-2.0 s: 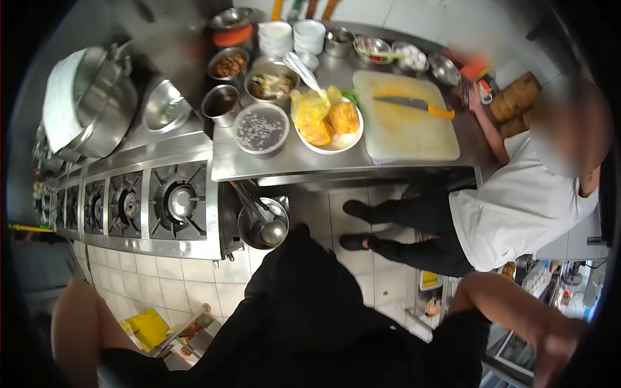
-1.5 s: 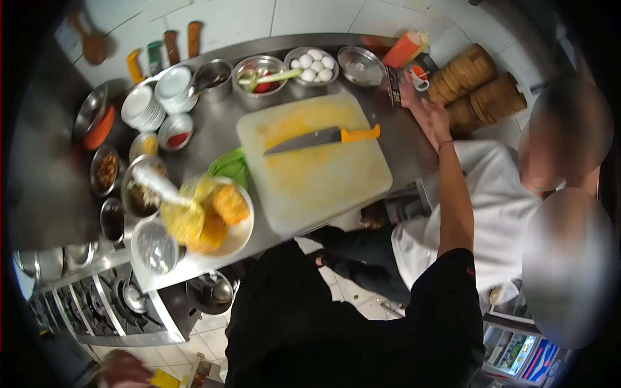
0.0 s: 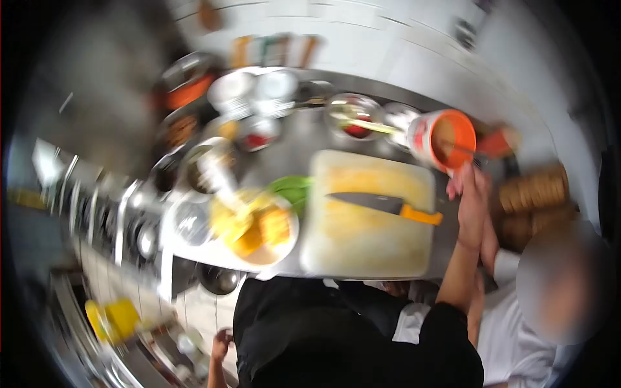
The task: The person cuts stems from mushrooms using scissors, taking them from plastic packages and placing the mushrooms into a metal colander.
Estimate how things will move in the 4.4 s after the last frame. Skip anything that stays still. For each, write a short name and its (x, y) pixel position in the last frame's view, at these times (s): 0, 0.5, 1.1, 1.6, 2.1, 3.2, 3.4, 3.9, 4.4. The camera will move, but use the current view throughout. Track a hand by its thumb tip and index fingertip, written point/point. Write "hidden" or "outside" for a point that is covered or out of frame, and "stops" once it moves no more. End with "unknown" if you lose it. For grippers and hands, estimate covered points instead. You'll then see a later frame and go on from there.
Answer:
white mug with orange interior: (441, 139) outside hidden hidden outside outside stops
left hand: (230, 337)/(230, 330) outside outside outside outside outside outside outside outside

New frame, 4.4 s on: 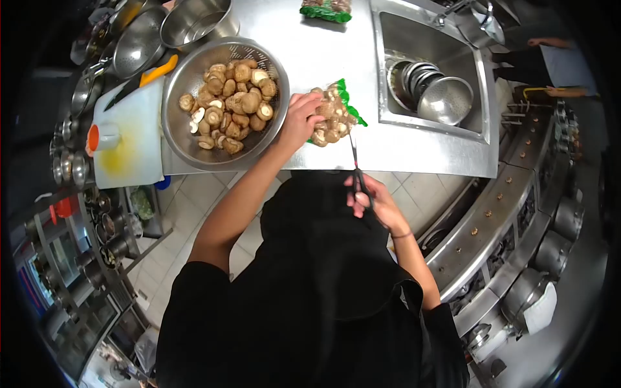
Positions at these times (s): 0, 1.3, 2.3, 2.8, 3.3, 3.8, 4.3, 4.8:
black-handled scissors: (356, 167) (339, 149) (325, 149) (347, 159) (368, 126) (337, 112) (342, 61) (400, 89)
green and clear mushroom package: (333, 116) (325, 127) (332, 124) (333, 123) (335, 126) (338, 132) (329, 118) (327, 125)
left hand: (321, 117)/(322, 104) (298, 124)/(299, 116) (300, 131)/(303, 115) (303, 139)/(311, 126) (326, 134)/(323, 126) (345, 136)/(342, 139) (322, 134)/(324, 125) (348, 112)/(351, 103)
right hand: (353, 197)/(349, 186) (346, 164)/(356, 166) (317, 176)/(317, 165) (347, 189)/(345, 179) (352, 147)/(360, 127) (355, 122)/(349, 99) (363, 84)/(355, 64) (389, 115)/(386, 89)

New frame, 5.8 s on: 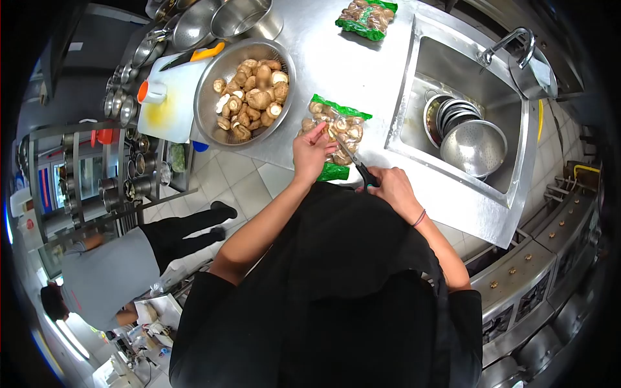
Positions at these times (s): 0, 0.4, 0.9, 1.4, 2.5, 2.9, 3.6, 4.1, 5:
black-handled scissors: (355, 161) (372, 158) (342, 121) (375, 97) (383, 104) (381, 107) (354, 166) (363, 171) (403, 163)
brown mushroom: (331, 133) (308, 144) hidden hidden hidden hidden hidden hidden hidden
brown mushroom: hidden hidden hidden hidden hidden (340, 125) (312, 138) (319, 139) hidden
left hand: (325, 134)/(324, 123) (305, 146)/(307, 134) (324, 136)/(319, 141) (319, 116)/(318, 113) (347, 135)/(346, 126) (337, 127)/(339, 121) (322, 138)/(318, 131) (324, 145)/(315, 133) (353, 154)/(350, 141)
right hand: (365, 191)/(369, 179) (363, 184)/(372, 171) (335, 141)/(347, 120) (359, 121)/(364, 111) (364, 121)/(372, 113) (360, 123)/(370, 113) (361, 196)/(367, 181) (370, 194)/(371, 188) (389, 185)/(392, 176)

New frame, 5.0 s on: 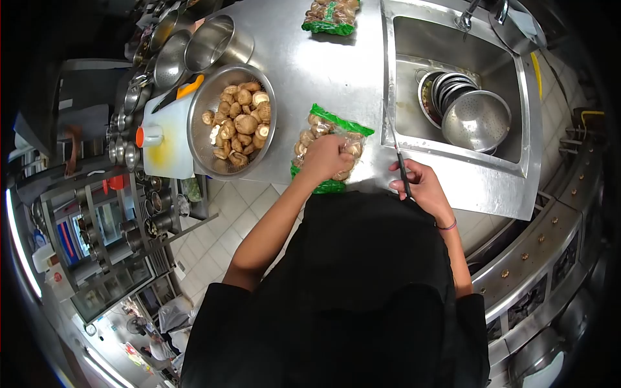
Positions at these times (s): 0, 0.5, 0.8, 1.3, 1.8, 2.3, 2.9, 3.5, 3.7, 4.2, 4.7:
black-handled scissors: (400, 158) (354, 165) (356, 172) (383, 174) (403, 155) (364, 170) (361, 175) (365, 176) (363, 177) (371, 166) (401, 161)
brown mushroom: hidden (310, 145) (318, 148) (261, 147) hidden hidden hidden hidden hidden hidden hidden
brown mushroom: hidden hidden hidden hidden hidden (320, 151) (326, 147) (326, 153) (325, 157) (221, 135) hidden
left hand: (349, 158)/(343, 146) (317, 158)/(304, 127) (332, 160)/(314, 126) (281, 153)/(256, 131) (341, 149)/(341, 137) (314, 144)/(321, 136) (328, 156)/(321, 140) (320, 161)/(318, 145) (322, 165)/(320, 148) (233, 141)/(225, 125) (355, 136)/(346, 122)
right hand: (389, 185)/(392, 174) (363, 199)/(370, 180) (369, 202)/(376, 185) (388, 199)/(389, 193) (400, 189)/(399, 177) (375, 206)/(385, 187) (368, 203)/(385, 191) (379, 199)/(383, 191) (370, 198)/(376, 196) (382, 172)/(378, 189) (404, 194)/(397, 190)

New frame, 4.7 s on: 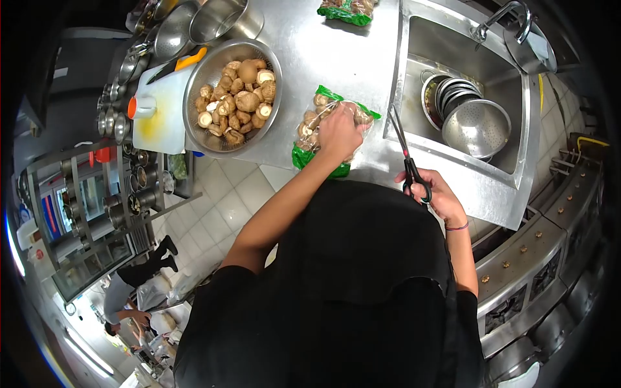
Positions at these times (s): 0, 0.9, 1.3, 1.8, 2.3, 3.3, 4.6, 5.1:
black-handled scissors: (407, 156) (365, 164) (363, 167) (367, 164) (362, 153) (384, 164) (377, 156) (376, 157)
brown mushroom: hidden (320, 128) (327, 132) (306, 137) (296, 134) hidden hidden hidden
left hand: (359, 126)/(352, 111) (324, 140)/(313, 120) (328, 141)/(323, 126) (303, 134)/(306, 122) (293, 137)/(296, 120) (342, 132)/(344, 116) (268, 119)/(265, 97) (327, 136)/(332, 129)
right hand: (408, 189)/(399, 185) (373, 199)/(384, 184) (364, 194)/(379, 189) (368, 194)/(381, 188) (371, 169)/(367, 181) (383, 199)/(393, 188) (378, 184)/(379, 182) (375, 183)/(379, 183)

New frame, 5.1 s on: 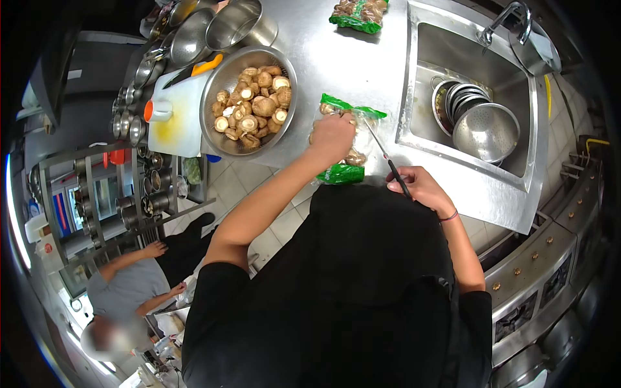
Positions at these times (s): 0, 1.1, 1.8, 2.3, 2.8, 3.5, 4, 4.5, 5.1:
black-handled scissors: (388, 160) (382, 165) (394, 165) (383, 155) (380, 147) (365, 159) (365, 161) (361, 133) (353, 131)
brown mushroom: hidden (350, 132) (282, 120) hidden hidden hidden hidden hidden hidden
left hand: (341, 140)/(346, 134) (353, 145)/(344, 121) (293, 131)/(282, 116) (340, 133)/(345, 118) (325, 131)/(325, 125) (323, 129)/(330, 123) (325, 133)/(323, 119) (325, 132)/(327, 113) (316, 110)/(321, 94)
right hand: (388, 186)/(391, 186) (394, 189)/(397, 180) (397, 189)/(400, 190) (376, 171)/(383, 172) (375, 169)/(389, 176) (373, 185)/(384, 175) (368, 185)/(379, 181) (360, 150)/(365, 160) (358, 130)/(357, 152)

